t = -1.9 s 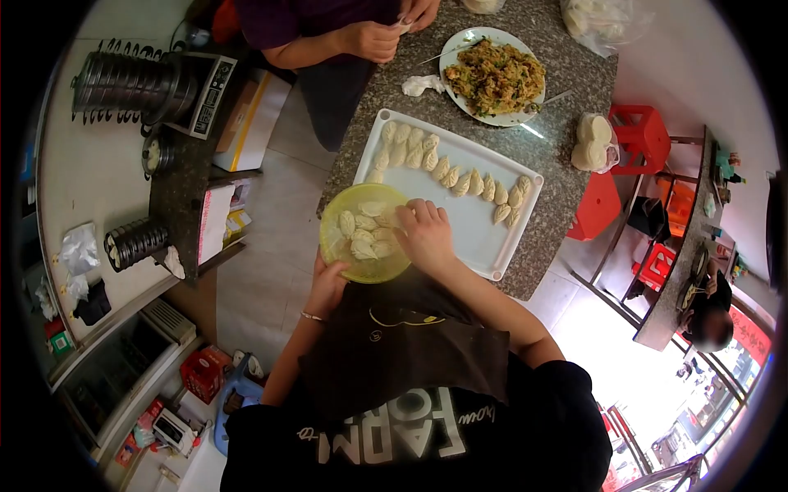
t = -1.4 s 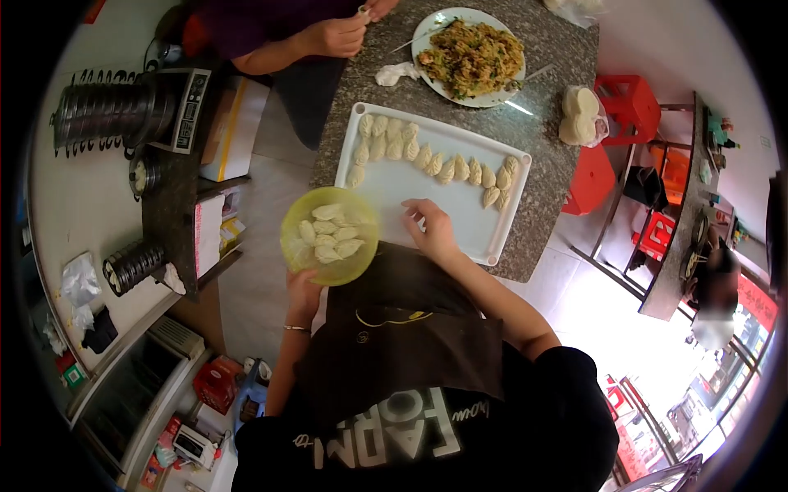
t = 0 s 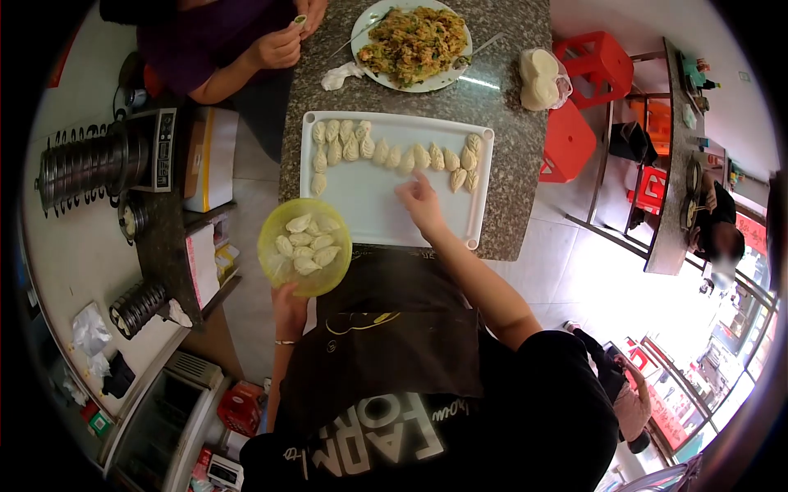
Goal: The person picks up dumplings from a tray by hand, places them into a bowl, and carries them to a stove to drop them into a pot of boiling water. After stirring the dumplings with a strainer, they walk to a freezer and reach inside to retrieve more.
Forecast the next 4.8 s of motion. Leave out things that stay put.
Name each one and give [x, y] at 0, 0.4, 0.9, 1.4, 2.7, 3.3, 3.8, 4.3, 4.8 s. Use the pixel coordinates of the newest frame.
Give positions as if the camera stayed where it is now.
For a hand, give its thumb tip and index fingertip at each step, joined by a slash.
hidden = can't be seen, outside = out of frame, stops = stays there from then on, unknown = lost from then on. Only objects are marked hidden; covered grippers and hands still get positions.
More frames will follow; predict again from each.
yellow plastic bowl: [304, 247] [306, 246] [309, 245] [309, 244] [322, 237] [351, 225] [372, 234] [358, 243] [270, 288]
single pleated dumpling: [408, 160] [408, 160] [408, 161] [411, 179] [439, 202] [381, 233] hidden hidden hidden
batch of raw dumplings: [307, 244] [309, 244] [312, 243] [311, 240] [324, 234] [343, 223] [315, 247] [291, 268] [270, 287]
left hand: [294, 284]/[287, 261] [295, 284]/[288, 260] [298, 282]/[291, 258] [299, 282]/[290, 260] [306, 276]/[301, 254] [328, 262]/[316, 228] [347, 266]/[329, 229] [333, 282]/[319, 247] [271, 325]/[263, 301]
right hand: [399, 192]/[411, 172] [408, 178]/[412, 172] [408, 168]/[406, 172] [415, 190]/[412, 184] [445, 219]/[436, 194] [386, 247]/[382, 222] [356, 255]/[332, 240] [335, 269]/[314, 261] [398, 237]/[398, 230]

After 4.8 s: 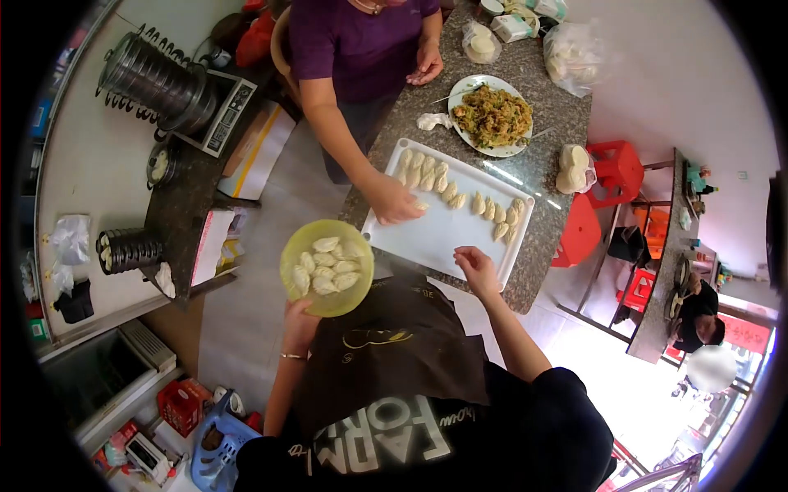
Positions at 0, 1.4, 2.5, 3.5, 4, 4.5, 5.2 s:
yellow plastic bowl: [326, 267] [180, 429] [108, 406] [54, 312] [43, 271] [43, 231] [50, 185]
batch of raw dumplings: [327, 266] [179, 428] [108, 405] [54, 311] [43, 271] [43, 231] [50, 184]
left hand: [315, 302]/[312, 278] [192, 439]/[195, 439] [114, 416]/[116, 415] [56, 323]/[57, 318] [43, 280]/[44, 274] [40, 240]/[43, 234] [48, 176]/[50, 173]
right hand: [457, 256]/[457, 251] [157, 355]/[160, 353] [98, 373]/[101, 372] [50, 314]/[49, 311] [37, 278]/[36, 275] [32, 232]/[32, 228] [48, 193]/[53, 189]

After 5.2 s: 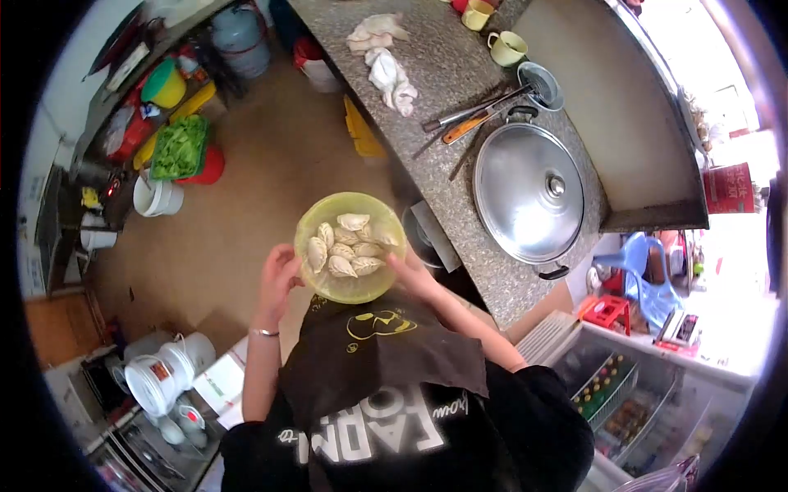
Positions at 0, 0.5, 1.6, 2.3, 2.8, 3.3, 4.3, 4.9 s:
yellow plastic bowl: [351, 247] [338, 195] [312, 150] [319, 96] [306, 53] [280, 19] [327, 5] [494, 71]
batch of raw dumplings: [348, 246] [339, 193] [312, 153] [321, 100] [307, 54] [281, 21] [326, 9] [490, 72]
large steel pot lid: [529, 192] [529, 192] [529, 192] [533, 193] [533, 136] [415, 62] stops
wire strainer with wooden handle: [495, 111] [495, 111] [495, 111] [495, 111] [495, 111] [495, 111] [501, 109] [534, 174]
left hand: [297, 257]/[292, 244] [302, 200]/[306, 189] [267, 164]/[277, 155] [282, 113]/[288, 99] [273, 65]/[279, 59] [250, 29]/[258, 25] [295, 4]/[307, 2] [470, 42]/[474, 43]
right hand: [387, 257]/[389, 229] [436, 247]/[436, 248] [385, 237]/[381, 238] [547, 187]/[562, 187] [552, 115]/[570, 118] [417, 31]/[433, 34] [472, 115]/[485, 123] [497, 179]/[506, 181]

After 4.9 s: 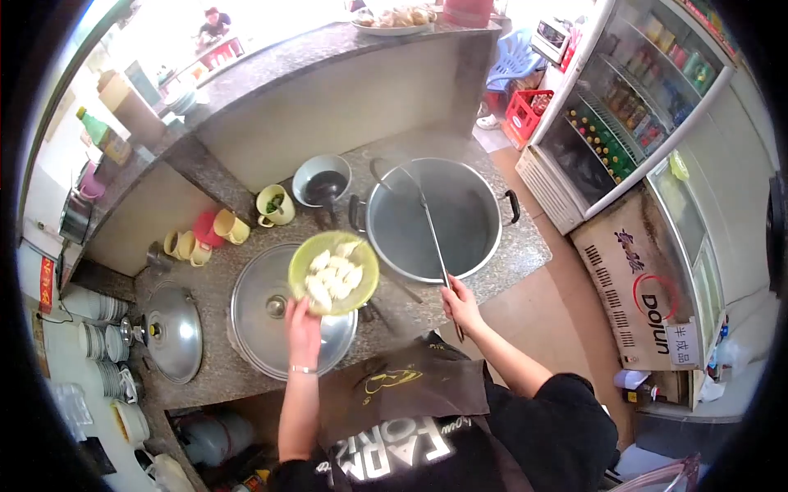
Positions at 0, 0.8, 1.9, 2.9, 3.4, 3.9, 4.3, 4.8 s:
yellow plastic bowl: [334, 273] [417, 208] [402, 157] [283, 45] [281, 52] stops
batch of raw dumplings: [334, 277] [417, 221] [435, 222] [434, 232] stops
wire strainer with wooden handle: [433, 240] [474, 259] [464, 251] [467, 252] [458, 258] [448, 264] [442, 266] [438, 269]
left hand: [305, 298]/[303, 290] [430, 216]/[423, 215] [383, 175]/[376, 176] [277, 69]/[286, 76] [466, 257]/[469, 269] [444, 266]/[454, 272] [442, 277]/[449, 285] [440, 285]/[437, 283]
right hand: [442, 287]/[442, 275] [496, 275]/[482, 281] [481, 260]/[476, 264] [474, 252]/[469, 258] [467, 259]/[457, 267] [473, 326]/[469, 331] [453, 295]/[452, 296] [447, 287]/[445, 292]

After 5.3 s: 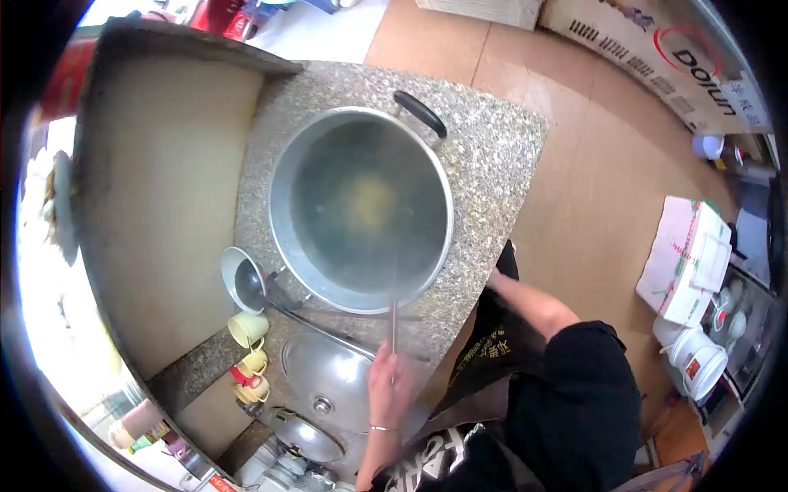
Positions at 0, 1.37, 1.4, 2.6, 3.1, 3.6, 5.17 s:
yellow plastic bowl: [97, 342] [97, 342] [97, 342] [97, 342] [97, 342] [97, 342] [338, 360]
wire strainer with wooden handle: [394, 295] [386, 280] [387, 278] [343, 262] [339, 309] [260, 352] [268, 404]
left hand: [392, 356]/[393, 340] [368, 425]/[367, 413] [368, 426]/[367, 413] [369, 438]/[369, 428] [367, 437]/[368, 426] [371, 441]/[370, 430] [378, 429]/[381, 422]
right hand: [460, 267]/[462, 265] [418, 314]/[414, 296] [419, 313]/[414, 294] [371, 283]/[365, 255] [388, 340]/[380, 305] [332, 368]/[304, 347] [392, 408]/[386, 406]

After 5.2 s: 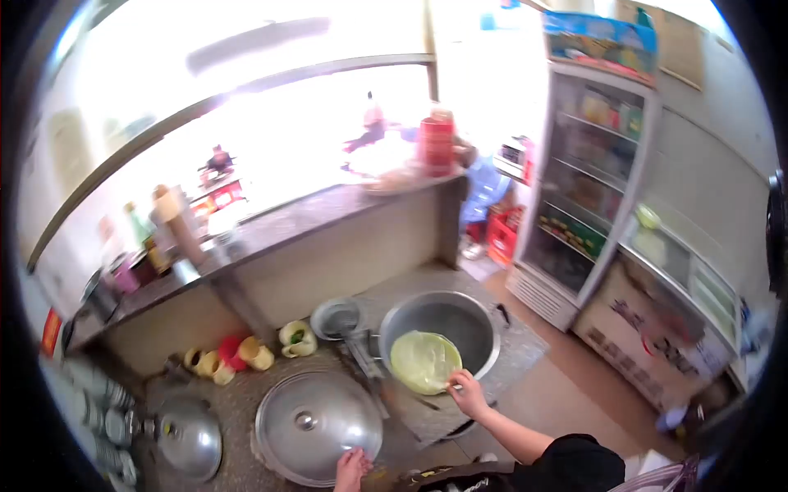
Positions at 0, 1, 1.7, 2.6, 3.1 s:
yellow plastic bowl: [425, 362] [633, 306] [636, 250] [637, 234] [639, 236]
sliding glass freezer lid: [659, 255] [659, 255] [659, 255] [668, 239] [683, 244]
yellow bowl wrapped in plastic: [648, 218] [648, 218] [648, 218] [663, 219] [679, 224]
left hand: [357, 452]/[361, 451] [630, 298]/[622, 299] [633, 245]/[629, 248] [634, 227]/[631, 232] [637, 231]/[632, 234]
right hand: [448, 388]/[449, 382] [655, 327]/[656, 321] [650, 229]/[649, 230] [648, 232]/[649, 233] [655, 244]/[653, 239]

